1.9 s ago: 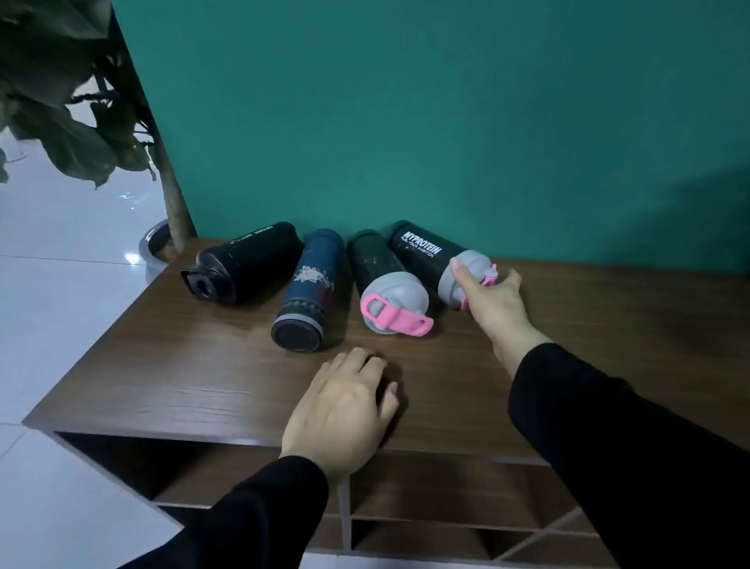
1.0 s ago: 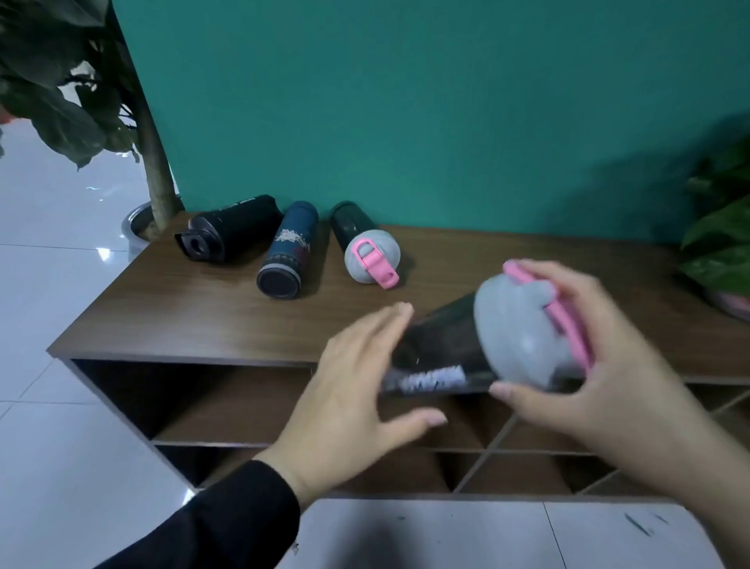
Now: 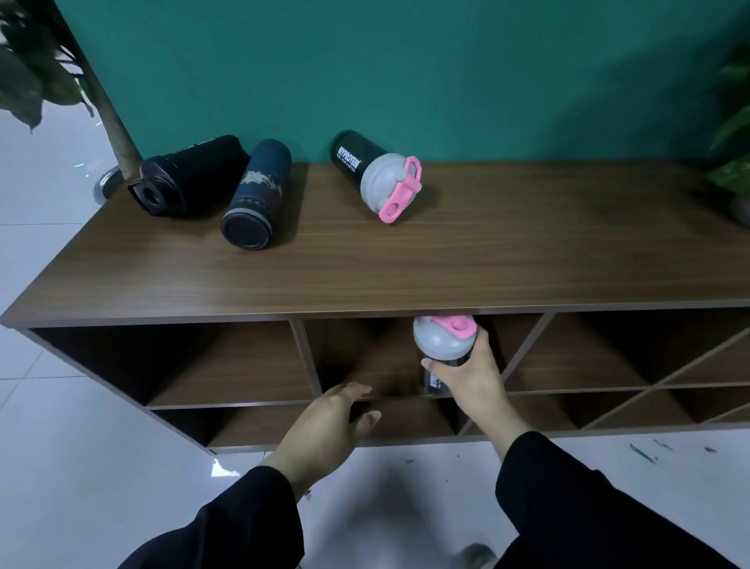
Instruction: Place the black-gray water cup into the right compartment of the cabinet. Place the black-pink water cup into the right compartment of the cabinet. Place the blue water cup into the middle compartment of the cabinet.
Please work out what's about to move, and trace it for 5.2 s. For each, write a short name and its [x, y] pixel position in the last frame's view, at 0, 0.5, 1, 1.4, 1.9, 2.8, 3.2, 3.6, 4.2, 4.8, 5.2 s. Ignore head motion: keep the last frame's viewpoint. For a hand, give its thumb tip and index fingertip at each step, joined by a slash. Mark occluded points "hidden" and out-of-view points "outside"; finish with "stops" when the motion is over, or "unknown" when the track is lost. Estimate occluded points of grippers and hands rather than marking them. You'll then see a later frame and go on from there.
black shaker cup with gray lid and pink cap: [375, 175] [375, 175] [375, 175] [375, 175] [339, 175] [384, 367] [398, 423] [377, 359] [377, 351] [371, 360] [371, 360]
left hand: [376, 409]/[368, 382] [381, 387]/[375, 367] [371, 391]/[369, 374] [295, 322]/[300, 323] [228, 265]/[225, 266] [254, 323]/[294, 324] [335, 389]/[353, 407] [315, 370]/[323, 382] [304, 357]/[315, 368] [231, 348]/[243, 342] [212, 346]/[229, 343]
right hand: [420, 364]/[455, 324] [435, 352]/[467, 329] [438, 382]/[457, 396] [350, 280]/[373, 311] [326, 200]/[402, 159] [395, 464]/[467, 290] [337, 516]/[394, 411] [356, 387]/[391, 346] [355, 377]/[390, 345] [216, 302]/[244, 315] [197, 207]/[263, 201]

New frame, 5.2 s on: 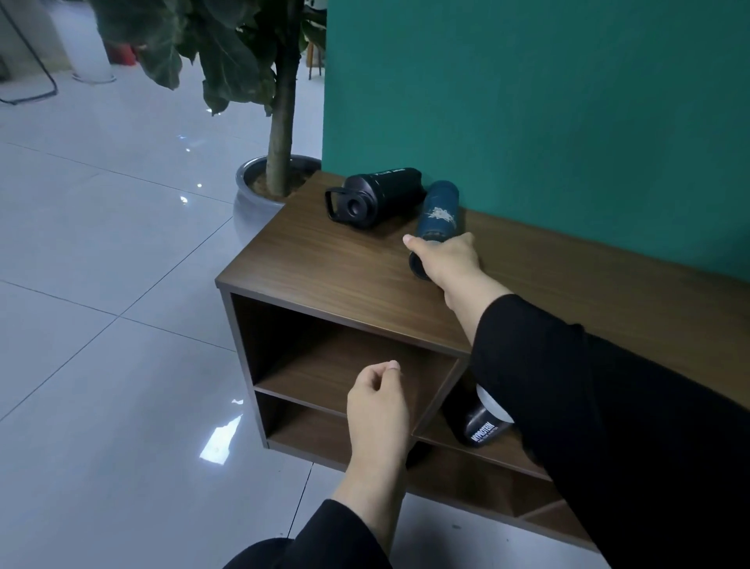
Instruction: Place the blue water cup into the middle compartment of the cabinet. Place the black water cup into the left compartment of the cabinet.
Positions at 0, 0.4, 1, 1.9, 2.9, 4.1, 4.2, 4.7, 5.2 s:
blue patterned thermos: [437, 225] [477, 216] [387, 414] [392, 376] stops
all-black shaker bottle: [375, 197] [375, 197] [375, 197] [375, 197] [375, 197] [389, 192] [389, 192] [367, 229] [319, 366]
left hand: [391, 361]/[403, 362] [390, 351]/[409, 360] [414, 454]/[403, 415] [410, 390]/[390, 359] [368, 404]/[359, 415] [394, 228]/[373, 176] [389, 226]/[373, 177] [336, 264]/[360, 199] [286, 420]/[348, 303]
right hand: [404, 230]/[447, 238] [449, 263]/[491, 244] [395, 496]/[413, 403] [395, 402]/[411, 366] [399, 420]/[408, 393] [451, 276]/[446, 253] [453, 276]/[446, 254] [439, 286]/[501, 218] [301, 438]/[336, 332]

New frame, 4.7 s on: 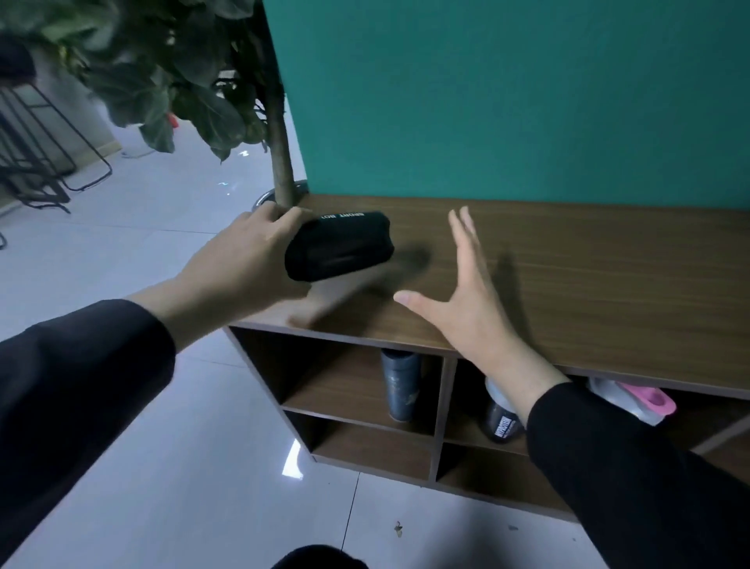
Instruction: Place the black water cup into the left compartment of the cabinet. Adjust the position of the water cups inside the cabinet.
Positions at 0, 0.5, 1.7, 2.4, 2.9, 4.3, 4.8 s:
all-black shaker bottle: [328, 246] [270, 386] [328, 364] [317, 364] stops
left hand: [300, 286]/[313, 220] [233, 441]/[271, 327] [329, 380]/[319, 346] [296, 388]/[306, 350] [299, 390]/[302, 359] [384, 408]/[388, 386] [387, 400]/[385, 383]
right hand: [395, 290]/[452, 210] [268, 454]/[293, 352] [318, 388]/[348, 363] [322, 387]/[341, 357] [322, 397]/[339, 370] [404, 431]/[422, 391] [405, 431]/[422, 390]

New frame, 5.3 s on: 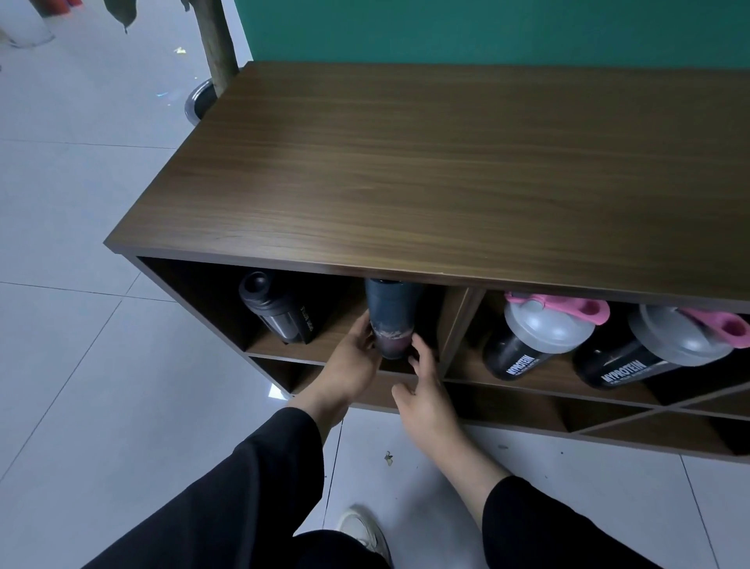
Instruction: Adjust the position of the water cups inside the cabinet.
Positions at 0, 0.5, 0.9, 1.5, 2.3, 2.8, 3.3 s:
black shaker cup with gray lid and pink cap: [656, 345] [656, 345] [656, 345] [656, 345] [656, 345] [656, 345] [638, 343]
black shaker cup with gray lid and pink cap: [538, 334] [538, 334] [538, 334] [538, 334] [520, 330] stops
left hand: [374, 358]/[379, 311] [371, 364]/[378, 312] [337, 360]/[333, 340] [544, 414]/[538, 403] [528, 346]/[495, 322] [557, 405]/[563, 410] [680, 400]/[641, 332]
right hand: [400, 388]/[412, 337] [394, 387]/[410, 336] [394, 395]/[406, 353] [564, 384]/[556, 368] [535, 366]/[536, 341] [576, 397]/[559, 371] [675, 371]/[680, 332]

